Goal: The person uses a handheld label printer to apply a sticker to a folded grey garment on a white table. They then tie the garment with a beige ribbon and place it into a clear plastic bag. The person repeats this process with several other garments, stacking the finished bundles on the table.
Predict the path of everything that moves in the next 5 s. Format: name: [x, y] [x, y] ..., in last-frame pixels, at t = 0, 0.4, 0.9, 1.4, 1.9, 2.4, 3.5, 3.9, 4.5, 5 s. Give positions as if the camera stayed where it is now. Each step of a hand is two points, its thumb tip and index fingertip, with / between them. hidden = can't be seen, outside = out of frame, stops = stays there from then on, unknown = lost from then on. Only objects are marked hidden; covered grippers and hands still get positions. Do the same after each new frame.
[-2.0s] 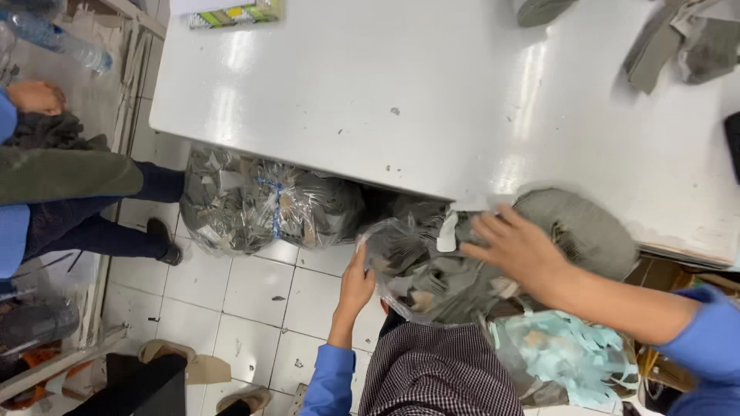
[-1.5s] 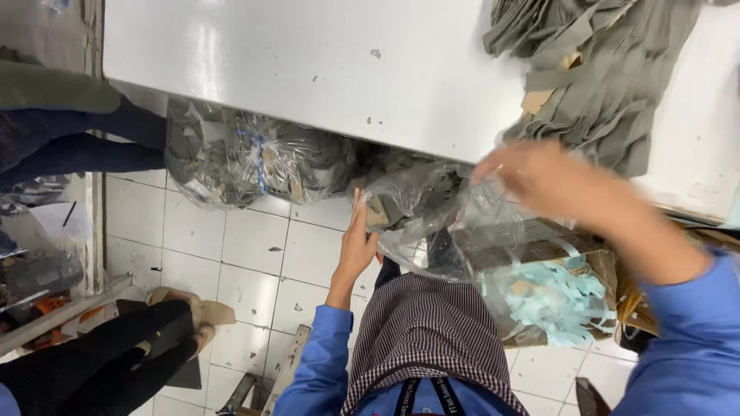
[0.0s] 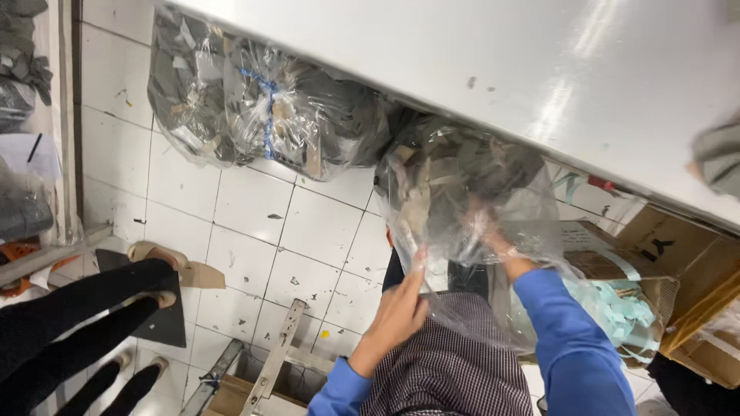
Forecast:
open clear plastic bag: [465, 220] [505, 238] [536, 236] [540, 250] [514, 232] [465, 215] [469, 231] [504, 252] [543, 248] [542, 236]
large grey fabric bundle with tan card: [445, 191] [676, 353] outside outside stops
grey fabric bundle with white label: hidden hidden hidden hidden hidden hidden [473, 195] [683, 313] outside hidden
left hand: [423, 304]/[423, 256] [436, 252]/[430, 207] [463, 252]/[466, 198] [460, 260]/[457, 208] [444, 300]/[460, 252] [419, 341]/[441, 313] [422, 325]/[427, 282] [417, 264]/[404, 217] [449, 263]/[440, 207] [458, 250]/[446, 197]
right hand: [456, 208]/[470, 195] outside outside outside [430, 221]/[431, 225] [471, 189]/[502, 173] [468, 209]/[486, 184] [683, 351]/[653, 305] outside unknown

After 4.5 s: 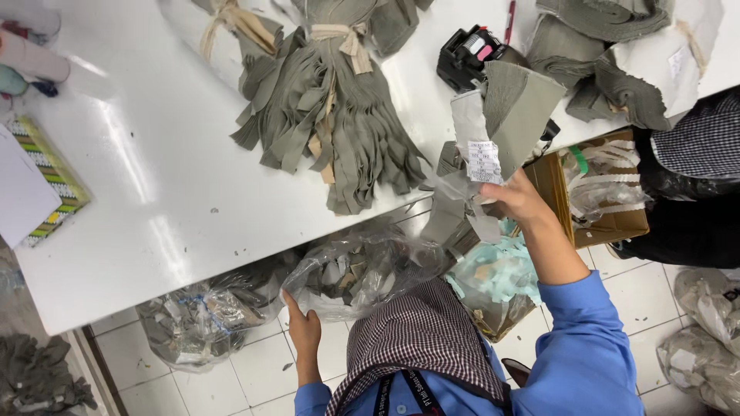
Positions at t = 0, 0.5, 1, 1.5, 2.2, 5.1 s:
open clear plastic bag: [356, 272] [356, 265] [348, 271] [334, 280] [310, 294] [351, 282]
grey fabric bundle with white label: [495, 139] [653, 20] hidden hidden hidden hidden
left hand: [309, 319]/[282, 297] [311, 308]/[285, 289] [306, 313]/[281, 290] [363, 373]/[353, 342] [290, 332]/[264, 315] [375, 370]/[361, 352]
right hand: [484, 195]/[477, 163] outside [330, 243]/[322, 242] [334, 276]/[317, 261] [350, 269]/[341, 286] [352, 238]/[355, 239]

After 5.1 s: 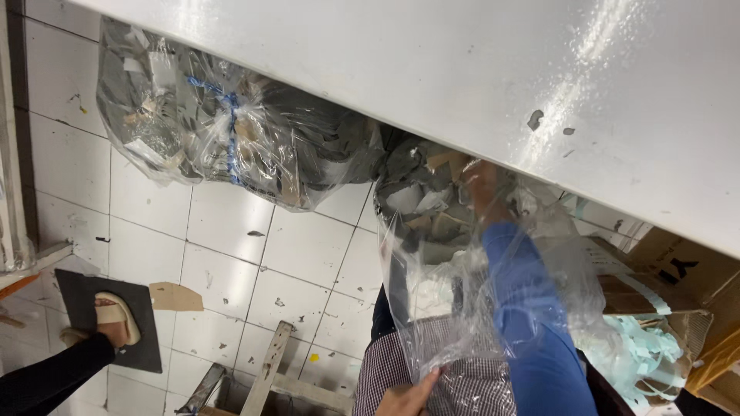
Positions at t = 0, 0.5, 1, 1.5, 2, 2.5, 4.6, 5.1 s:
open clear plastic bag: [474, 260] [492, 259] [507, 276] [578, 343] [622, 348] [491, 290] hidden [472, 265]
left hand: [434, 410]/[436, 379] [444, 400]/[450, 361] [462, 385]/[477, 343] [417, 374]/[399, 313] [459, 407]/[459, 328] outside/[450, 412] unknown
right hand: [473, 178]/[476, 183] [485, 155]/[483, 137] [472, 195]/[474, 181] unknown

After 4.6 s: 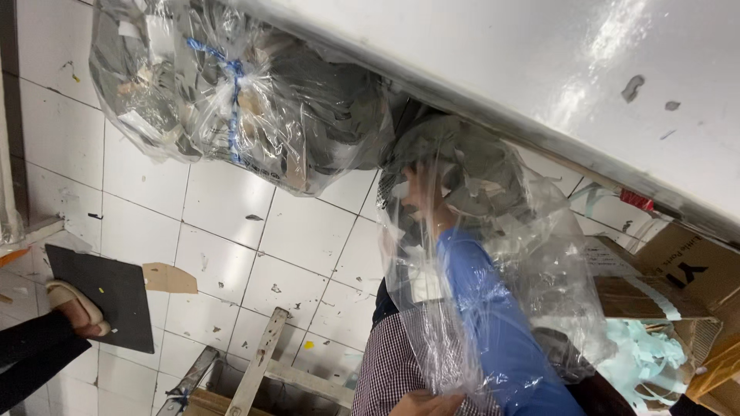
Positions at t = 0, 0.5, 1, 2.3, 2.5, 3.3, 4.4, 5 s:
open clear plastic bag: hidden [491, 259] [568, 307] outside [685, 362] [502, 273] [565, 303] [572, 285]
right hand: [412, 199]/[408, 171] [424, 229]/[427, 198] [513, 352]/[514, 321] outside outside/[628, 414] [478, 240]/[496, 190] unknown

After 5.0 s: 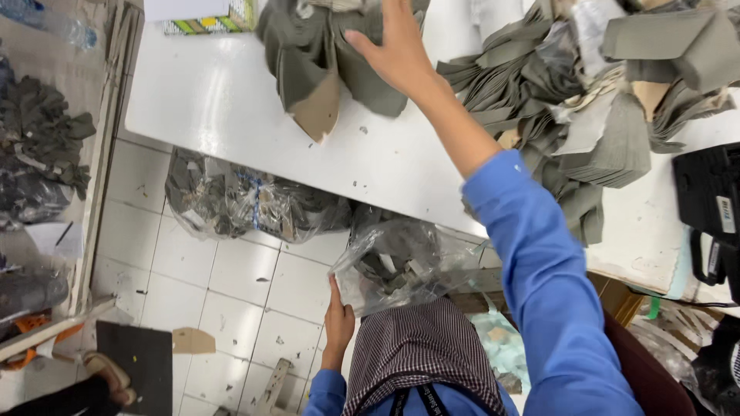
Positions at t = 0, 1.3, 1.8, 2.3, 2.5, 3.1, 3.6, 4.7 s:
open clear plastic bag: [399, 260] hidden hidden [380, 268] [373, 269] [375, 274] [364, 287] [413, 249]
fanned grey fabric bundle with beige ribbon: [333, 52] hidden hidden hidden [275, 20] stops
oval grey fabric bundle with beige ribbon: hidden hidden hidden [395, 264] [386, 291] [368, 51] [377, 25] [377, 25]
right hand: [359, 39]/[361, 6] [368, 248]/[382, 230] [360, 234]/[363, 236] [379, 264]/[373, 261] [416, 302]/[394, 286] [354, 165]/[356, 130] [378, 338]/[394, 313] outside

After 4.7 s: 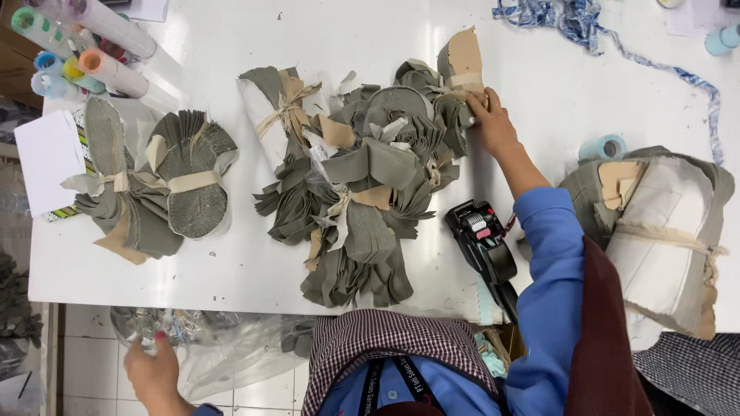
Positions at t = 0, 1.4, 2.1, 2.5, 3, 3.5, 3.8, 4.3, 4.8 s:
black handheld label printer: [483, 248] [482, 247] [529, 337] [519, 349] [475, 322] [462, 315] [464, 311] stops
small grey fabric bundle with tan band: [372, 168] [380, 147] [468, 255] [475, 253] [474, 243] stops
grey fabric bundle with tan top: [460, 75] [456, 134] [456, 134] hidden hidden hidden hidden hidden hidden
left hand: [163, 337]/[143, 340] [383, 193]/[396, 169] [471, 236]/[452, 251] [480, 295]/[490, 280] [489, 380]/[517, 294] [461, 367]/[473, 294] [446, 335]/[448, 325] [443, 331]/[445, 325] [442, 327]/[445, 326]
right hand: [487, 130]/[468, 100] [468, 291]/[484, 274] [507, 372]/[525, 366] [504, 384]/[517, 381] [454, 369]/[468, 344] [477, 353]/[493, 324] [478, 347]/[497, 319] [478, 345]/[498, 318] [486, 350]/[504, 322]

